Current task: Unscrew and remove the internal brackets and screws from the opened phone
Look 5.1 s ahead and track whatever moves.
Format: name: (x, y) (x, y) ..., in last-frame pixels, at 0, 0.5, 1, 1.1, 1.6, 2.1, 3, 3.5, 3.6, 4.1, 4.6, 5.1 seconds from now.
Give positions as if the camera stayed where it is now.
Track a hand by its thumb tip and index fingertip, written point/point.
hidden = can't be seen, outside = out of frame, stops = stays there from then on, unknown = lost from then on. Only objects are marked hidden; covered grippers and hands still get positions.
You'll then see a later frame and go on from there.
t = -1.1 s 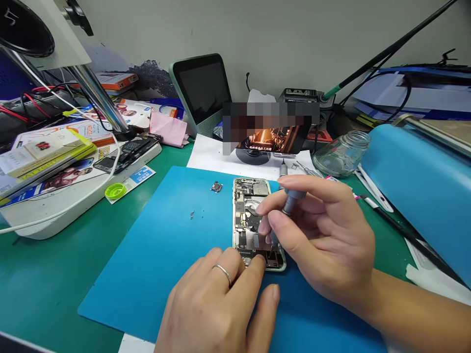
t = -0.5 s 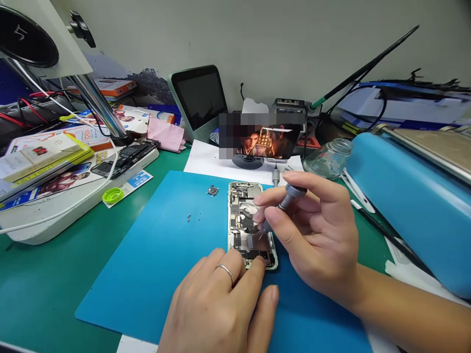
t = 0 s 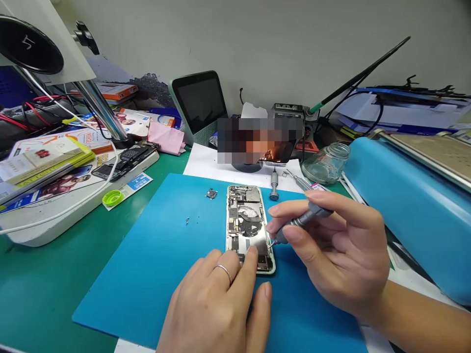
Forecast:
gray precision screwdriver: (300, 223) (293, 223) (293, 224) (293, 224) (292, 231) (291, 239) (289, 235) (289, 232) (289, 234) (290, 238) (292, 234) (291, 232)
left hand: (254, 277)/(260, 247) (253, 279)/(255, 247) (249, 279)/(255, 248) (250, 280)/(255, 248) (250, 277)/(255, 247) (252, 281)/(253, 255) (255, 280)/(255, 248) (257, 282)/(256, 248) (254, 279)/(253, 245) (256, 282)/(254, 257) (255, 284)/(257, 249) (257, 283)/(258, 250)
right hand: (285, 230)/(308, 199) (279, 231)/(293, 201) (278, 232)/(289, 201) (279, 233)/(288, 204) (280, 240)/(287, 208) (278, 244)/(287, 216) (285, 242)/(288, 213) (290, 244)/(295, 205) (290, 247)/(295, 209) (285, 249)/(295, 216) (280, 245)/(288, 207) (281, 238)/(292, 198)

